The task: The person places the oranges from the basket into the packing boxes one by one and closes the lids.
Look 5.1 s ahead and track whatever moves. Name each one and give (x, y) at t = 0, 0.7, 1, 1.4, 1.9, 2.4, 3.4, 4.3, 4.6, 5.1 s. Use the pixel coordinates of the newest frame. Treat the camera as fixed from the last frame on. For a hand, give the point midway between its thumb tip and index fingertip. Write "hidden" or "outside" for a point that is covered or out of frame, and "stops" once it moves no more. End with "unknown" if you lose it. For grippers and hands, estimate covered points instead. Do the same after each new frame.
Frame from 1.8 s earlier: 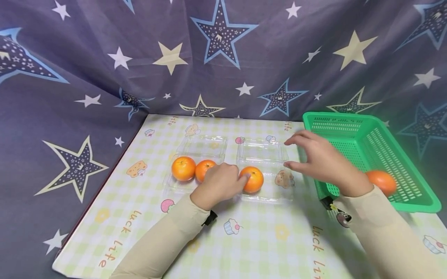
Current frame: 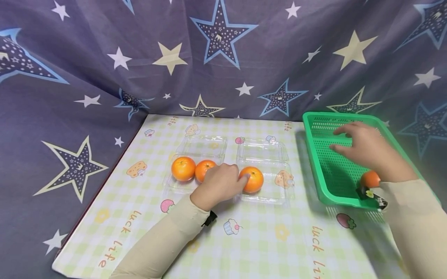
large dark orange: (372, 181) (372, 181) (372, 181) (372, 181) (372, 181) (370, 185) (354, 168) (356, 160) (355, 158) (352, 153)
right hand: (323, 140) (330, 145) (336, 151) (341, 156) (347, 168) (345, 173) (337, 166) (339, 158) (338, 156) (335, 152)

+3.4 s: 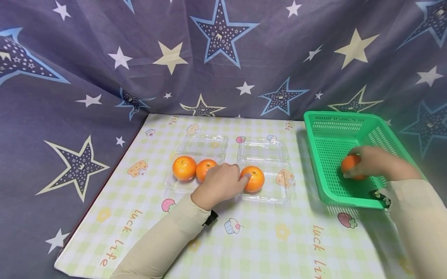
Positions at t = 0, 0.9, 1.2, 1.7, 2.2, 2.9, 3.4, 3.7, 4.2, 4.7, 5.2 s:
large dark orange: (355, 167) (356, 159) (355, 156) (352, 152) (348, 149) (341, 149) (340, 150) (340, 149) (332, 153) (323, 156) (315, 161)
left hand: (236, 179) (236, 179) (236, 179) (236, 179) (238, 174) (241, 172) stops
right hand: (338, 165) (340, 157) (339, 155) (336, 151) (331, 149) (323, 148) (323, 148) (324, 148) (318, 152) (308, 156) (299, 161)

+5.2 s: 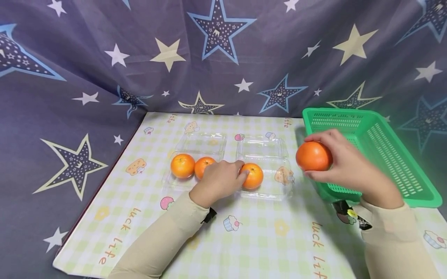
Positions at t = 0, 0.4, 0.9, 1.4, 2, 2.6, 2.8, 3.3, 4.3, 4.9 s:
large dark orange: (314, 157) (309, 158) (300, 162) (295, 165) (291, 168) (284, 172) (282, 173) (278, 175) stops
right hand: (298, 158) (294, 160) (288, 162) (283, 166) (276, 169) (271, 173) (269, 174) (266, 176) stops

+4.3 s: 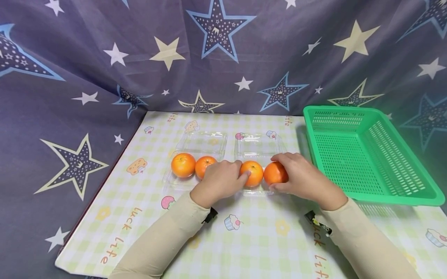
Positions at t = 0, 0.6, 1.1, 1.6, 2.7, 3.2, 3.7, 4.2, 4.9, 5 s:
large dark orange: (277, 174) (276, 174) (276, 174) (277, 172) (278, 170) (278, 169) (279, 167) stops
orange: (251, 174) (253, 171) (253, 170) (254, 169) (256, 169) (256, 168) (257, 165) (257, 163) (251, 167) (251, 167)
left hand: (238, 172) (240, 169) (241, 169) (241, 171) (244, 168) (248, 174) (248, 171) (247, 170) (229, 153) (224, 150)
right hand: (264, 174) (264, 174) (265, 173) (267, 172) (268, 171) (269, 170) (270, 167) (269, 165) (255, 155) (251, 153)

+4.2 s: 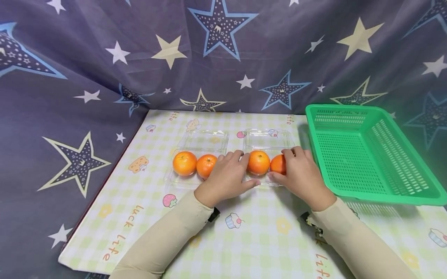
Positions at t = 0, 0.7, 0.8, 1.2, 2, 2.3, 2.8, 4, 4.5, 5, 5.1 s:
left hand: (248, 169) (230, 152) (225, 149) (211, 142) (187, 132) (182, 132) (179, 136) (178, 138) (178, 134) stops
right hand: (271, 164) (257, 154) (252, 152) (238, 148) (221, 144) (220, 143) (217, 145) (216, 144) (216, 142) stops

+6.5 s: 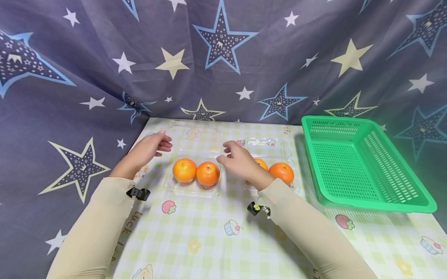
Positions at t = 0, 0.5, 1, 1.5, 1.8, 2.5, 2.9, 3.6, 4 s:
clear plastic clamshell box: (196, 159) (195, 163) (195, 167) (195, 171) (195, 173) stops
left hand: (165, 135) (159, 138) (157, 144) (158, 151) (158, 157) (160, 167) (159, 171) (161, 174) (162, 175)
right hand: (215, 150) (215, 154) (214, 159) (215, 165) (215, 168) (214, 176) (213, 181) stops

